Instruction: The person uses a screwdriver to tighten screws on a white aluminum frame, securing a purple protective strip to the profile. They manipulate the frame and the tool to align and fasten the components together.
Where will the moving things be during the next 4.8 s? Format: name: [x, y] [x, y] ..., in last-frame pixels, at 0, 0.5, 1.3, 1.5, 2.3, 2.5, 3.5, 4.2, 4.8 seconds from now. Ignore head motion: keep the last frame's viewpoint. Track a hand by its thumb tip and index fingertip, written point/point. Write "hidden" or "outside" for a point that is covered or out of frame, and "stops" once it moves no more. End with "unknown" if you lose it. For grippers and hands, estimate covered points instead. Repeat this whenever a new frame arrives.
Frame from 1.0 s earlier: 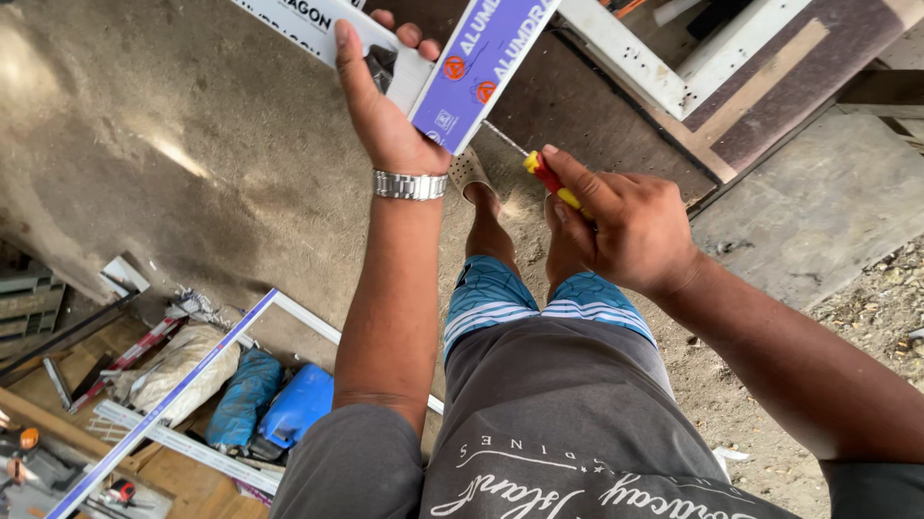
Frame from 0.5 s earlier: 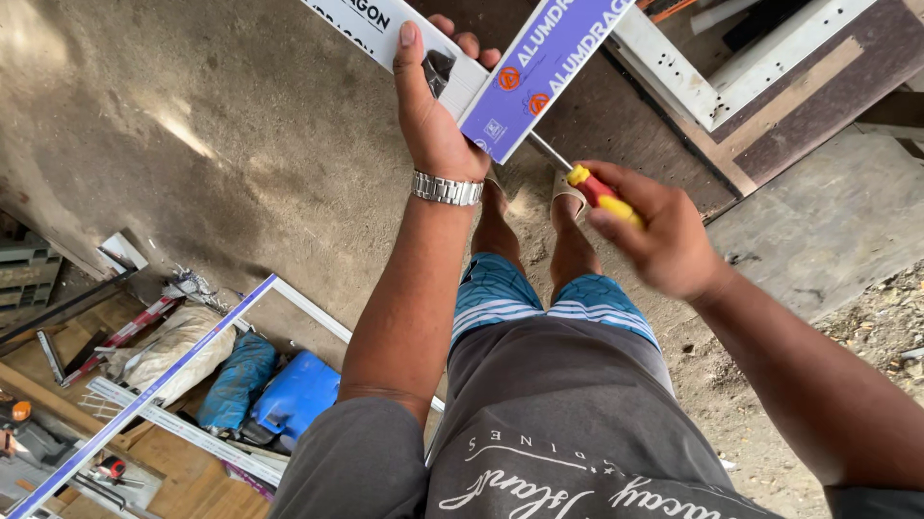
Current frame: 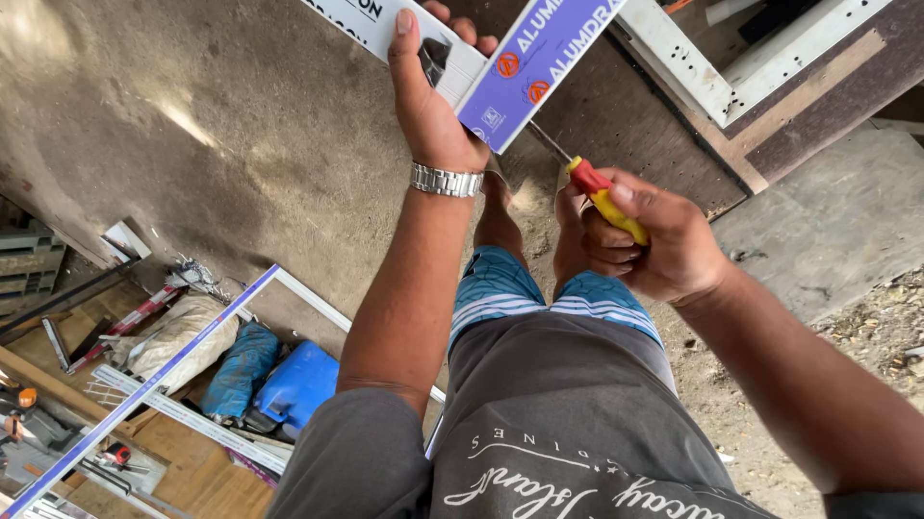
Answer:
red and yellow screwdriver: [589, 179] [610, 173] [587, 162] [587, 167] [592, 169] [594, 178] [579, 187] [572, 177] [584, 169]
white aluminum frame with purple protective strip: [514, 61] [516, 54] [514, 29] [512, 23] [516, 44] [516, 53] [498, 58] [492, 55] [495, 49]
left hand: [400, 28]/[440, 23] [406, 33]/[449, 27] [395, 27]/[420, 8] [392, 22]/[419, 4] [407, 26]/[435, 4] [406, 26]/[437, 2] [390, 29]/[420, 13] [381, 18]/[414, 3] [382, 19]/[417, 1]
right hand: [626, 187]/[586, 191] [606, 178]/[597, 146] [600, 179]/[594, 154] [610, 169]/[586, 163] [613, 170]/[608, 149] [618, 177]/[598, 171] [612, 202]/[586, 174] [609, 203]/[589, 191] [605, 206]/[609, 172]

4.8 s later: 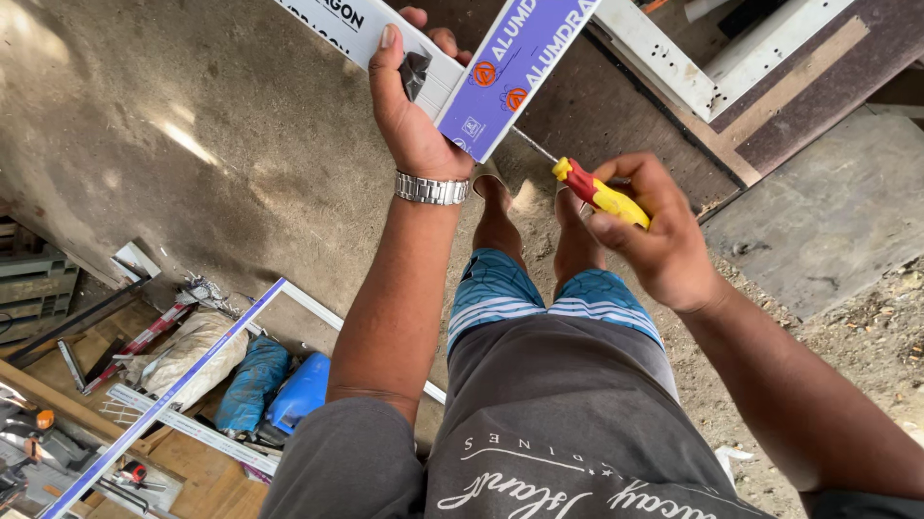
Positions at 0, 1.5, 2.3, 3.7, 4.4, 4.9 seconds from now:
red and yellow screwdriver: [577, 180] [590, 179] [586, 180] [562, 171] [581, 203] [578, 204]
white aluminum frame with purple protective strip: [491, 68] [517, 70] [508, 71] [522, 86] [515, 94] [509, 101]
left hand: [383, 42]/[416, 25] [398, 44]/[448, 29] [390, 43]/[447, 38] [400, 48]/[447, 43] [398, 63]/[437, 56] [396, 68]/[432, 61]
right hand: [598, 216]/[603, 183] [600, 204]/[600, 160] [597, 187]/[573, 162] [586, 204]/[552, 169] [584, 204]/[558, 154] [582, 203]/[558, 171]

